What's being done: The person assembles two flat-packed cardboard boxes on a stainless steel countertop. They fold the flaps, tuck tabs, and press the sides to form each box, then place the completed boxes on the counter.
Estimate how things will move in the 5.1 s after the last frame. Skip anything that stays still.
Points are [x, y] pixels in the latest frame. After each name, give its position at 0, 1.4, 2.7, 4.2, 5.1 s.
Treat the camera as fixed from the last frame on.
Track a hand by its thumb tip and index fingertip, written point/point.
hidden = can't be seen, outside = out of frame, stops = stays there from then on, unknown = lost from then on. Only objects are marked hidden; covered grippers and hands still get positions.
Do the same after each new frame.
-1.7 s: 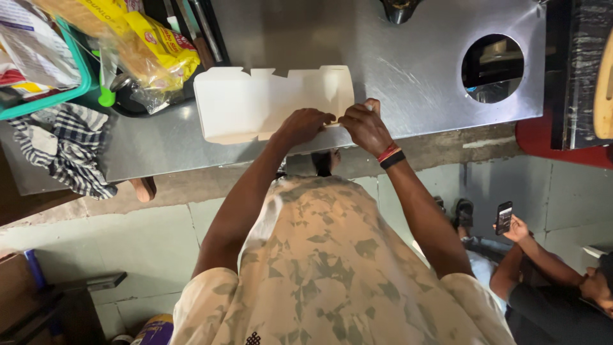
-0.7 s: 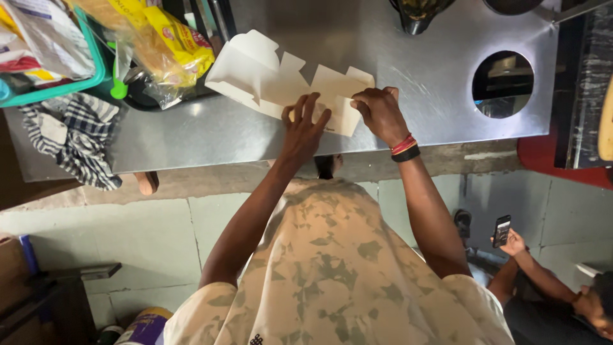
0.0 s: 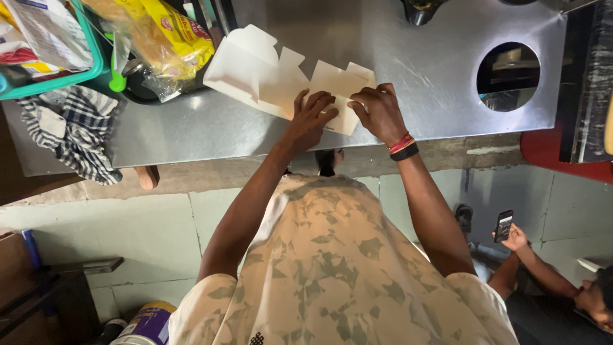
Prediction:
white and yellow cardboard burger box: [289, 82] [310, 63] [318, 102] [359, 82] [353, 98]
left hand: [319, 122]/[333, 113] [334, 120]/[344, 106] [294, 76]/[297, 70] [320, 100]/[316, 94] [318, 124]/[308, 86]
right hand: [350, 104]/[352, 101] [352, 127]/[356, 111] [362, 86]/[373, 71] [381, 76]/[373, 71] [364, 93]/[373, 96]

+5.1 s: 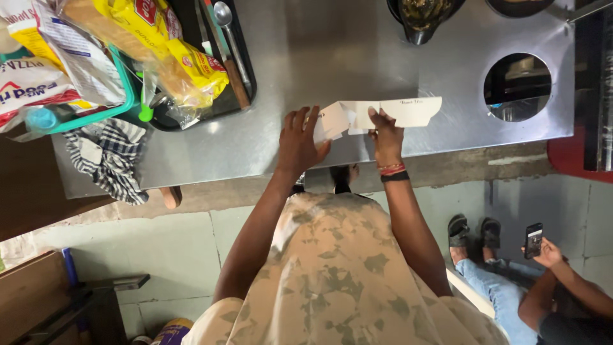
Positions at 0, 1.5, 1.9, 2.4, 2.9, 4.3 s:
white and yellow cardboard burger box: [359, 116] [351, 128] [349, 131] [351, 105] [326, 133] [323, 124]
left hand: [327, 142]/[315, 107] [329, 127]/[315, 105] [328, 130]/[319, 104] [303, 108]/[302, 98] [288, 125]/[291, 130] [314, 119]/[299, 82]
right hand: [370, 110]/[380, 113] [344, 134]/[351, 136] [336, 134]/[338, 140] [363, 169]/[361, 164] [354, 154]/[359, 151] [334, 141]/[341, 147]

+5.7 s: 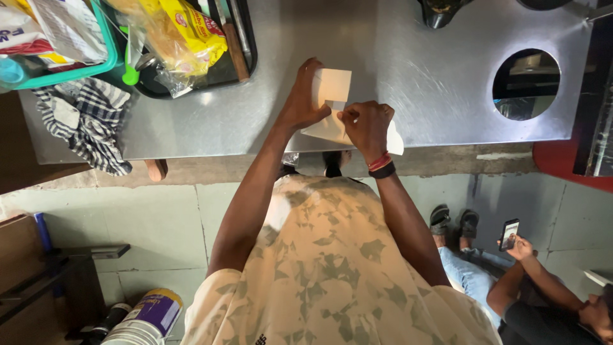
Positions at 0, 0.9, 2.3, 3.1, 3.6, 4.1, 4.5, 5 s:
white and yellow cardboard burger box: [335, 107] [340, 97] [373, 108] [360, 116] [356, 111] stops
left hand: [326, 107]/[321, 63] [308, 99]/[294, 66] [343, 83]/[346, 62] [322, 131]/[324, 102] [337, 112]/[332, 103] [330, 112]/[326, 100] [330, 115]/[327, 97] [332, 120]/[322, 96]
right hand: [339, 114]/[345, 119] [418, 107]/[430, 95] [416, 103]/[418, 108] [381, 150]/[388, 116] [381, 124]/[383, 101] [374, 133]/[380, 106] [378, 120]/[378, 107] [373, 126]/[386, 99]

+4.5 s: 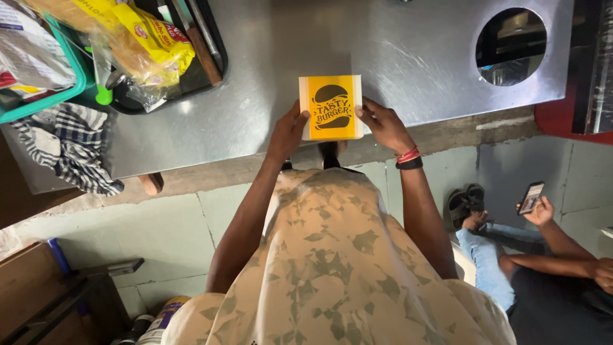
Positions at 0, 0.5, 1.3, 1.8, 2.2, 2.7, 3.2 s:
white and yellow cardboard burger box: [330, 107] [331, 104] [330, 97] [329, 94] [327, 94] [312, 85] [302, 82]
left hand: [308, 110]/[303, 93] [310, 116]/[298, 93] [316, 123]/[298, 94] [303, 130]/[306, 101] [301, 129]/[307, 100] [281, 108]/[281, 91] [294, 116]/[274, 89]
right hand: [357, 110]/[358, 96] [355, 116]/[365, 87] [353, 124]/[355, 107] [356, 126]/[354, 102] [357, 123]/[352, 102] [342, 124]/[347, 105] [326, 118]/[329, 104]

